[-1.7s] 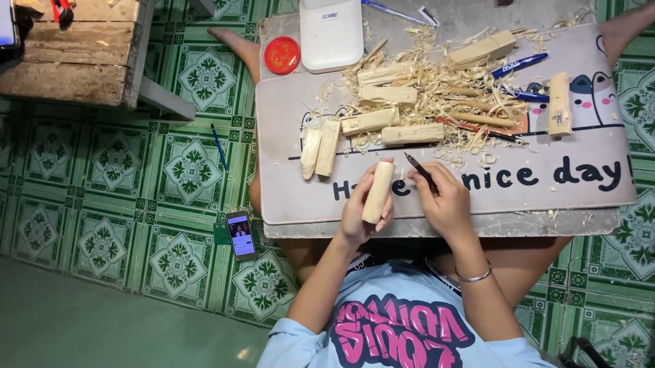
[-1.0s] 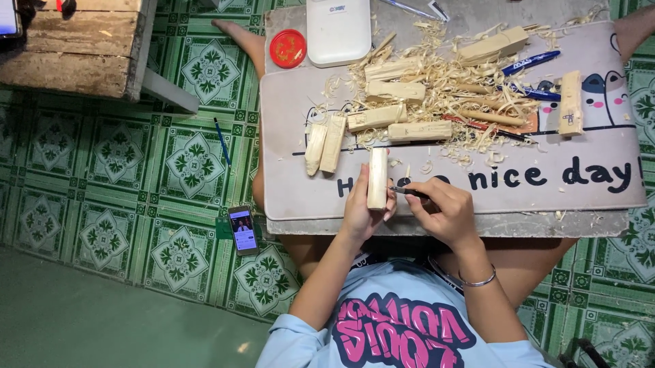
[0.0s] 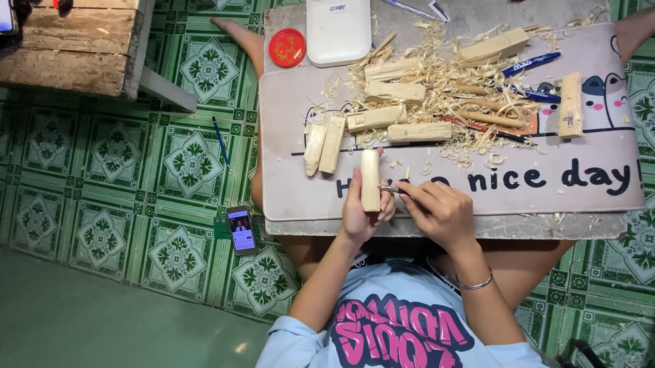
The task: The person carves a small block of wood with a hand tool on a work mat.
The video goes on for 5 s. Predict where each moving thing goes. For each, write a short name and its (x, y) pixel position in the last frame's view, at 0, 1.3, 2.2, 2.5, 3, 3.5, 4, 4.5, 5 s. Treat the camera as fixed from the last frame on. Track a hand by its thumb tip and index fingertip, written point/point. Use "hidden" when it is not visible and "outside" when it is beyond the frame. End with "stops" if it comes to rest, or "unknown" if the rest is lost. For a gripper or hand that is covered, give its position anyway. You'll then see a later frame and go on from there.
pale rounded wooden block: (370, 181) (378, 188) (371, 182) (371, 184) (370, 183) (371, 184) (375, 186) (377, 187) (391, 195)
black-handled carving knife: (403, 192) (406, 194) (402, 206) (402, 212) (403, 208) (410, 204) (407, 202) (406, 203) (421, 184)
left hand: (344, 161)/(380, 201) (361, 173)/(383, 153) (362, 177)/(360, 147) (360, 178)/(357, 149) (356, 178)/(353, 149) (357, 179)/(355, 151) (362, 178)/(356, 146) (366, 179)/(360, 145) (378, 189)/(380, 157)
right hand: (403, 192)/(400, 185) (405, 195)/(401, 185) (404, 207)/(409, 204) (404, 210)/(411, 206) (405, 208)/(413, 204) (408, 203)/(414, 200) (407, 203)/(414, 199) (407, 203)/(413, 200) (415, 186)/(419, 182)

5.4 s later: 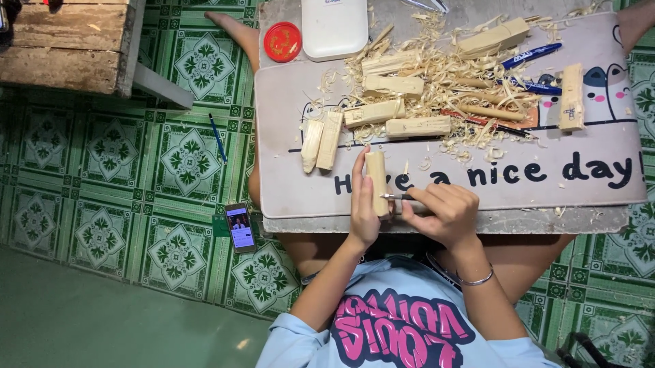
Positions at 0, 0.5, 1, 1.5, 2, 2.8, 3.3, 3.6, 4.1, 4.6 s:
black-handled carving knife: (405, 197) (412, 187) (440, 169) (435, 171) (434, 172) (420, 179) (408, 188) (405, 188) (403, 189) (409, 183)
left hand: (362, 174)/(365, 141) (373, 183)/(378, 151) (377, 186)/(376, 150) (378, 180)/(369, 148) (393, 187)/(370, 176) (370, 174)/(374, 153) (367, 178)/(368, 144) (363, 176)/(365, 141) (361, 173)/(367, 141) (372, 181)/(379, 150)
right hand: (402, 195)/(410, 191) (411, 187)/(415, 183) (436, 168)/(430, 166) (430, 170)/(426, 170) (430, 171)/(425, 170) (419, 181)/(416, 175) (404, 189)/(404, 181) (405, 190)/(400, 180) (403, 189)/(398, 179) (408, 183)/(403, 172)

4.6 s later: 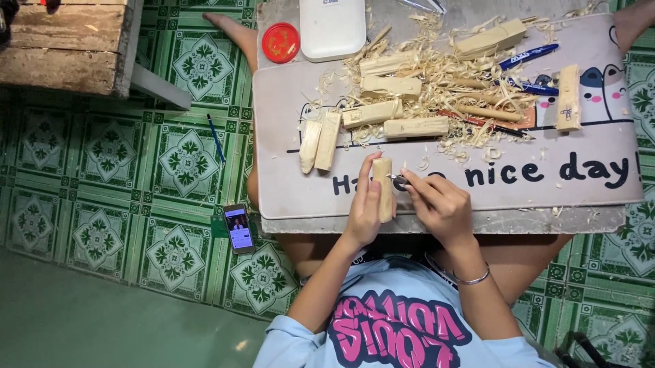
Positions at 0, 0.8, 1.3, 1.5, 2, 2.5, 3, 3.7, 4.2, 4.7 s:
pale rounded wooden block: (382, 190) (381, 187) (381, 187) (382, 186) (391, 191) (395, 189) (382, 184) (381, 185) (385, 186) (397, 198)
black-handled carving knife: (408, 183) (408, 185) (408, 185) (409, 184) (415, 176) (424, 170) (407, 181) (408, 180) (410, 181) (440, 163)
left hand: (372, 181)/(378, 150) (372, 184)/(371, 150) (374, 182)/(371, 149) (377, 182)/(374, 149) (384, 186)/(385, 153) (396, 193)/(380, 155) (380, 183)/(378, 155) (372, 176)/(378, 149) (377, 181)/(385, 151) (386, 192)/(387, 158)
right hand: (407, 184)/(403, 172) (403, 185)/(400, 175) (406, 186)/(402, 177) (408, 183)/(404, 174) (413, 177)/(411, 167) (417, 170)/(416, 160) (403, 183)/(404, 174) (407, 181)/(405, 172) (408, 181)/(406, 171) (434, 162)/(432, 151)

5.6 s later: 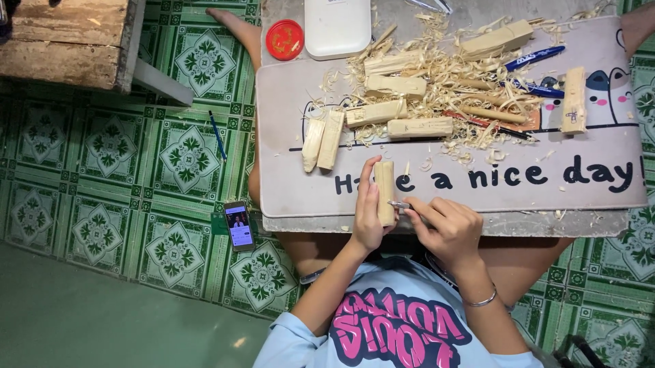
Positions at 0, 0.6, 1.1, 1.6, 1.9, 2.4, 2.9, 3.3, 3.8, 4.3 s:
black-handled carving knife: (410, 208) (414, 203) (409, 206) (409, 204) (413, 198) (413, 200) (423, 189) (416, 196) stops
right hand: (409, 206)/(409, 200) (409, 201)/(409, 192) (405, 205)/(404, 197) (406, 202)/(404, 195) (410, 196)/(407, 189) (405, 200)/(405, 193) (417, 190)/(416, 182) (411, 196)/(412, 187) stops

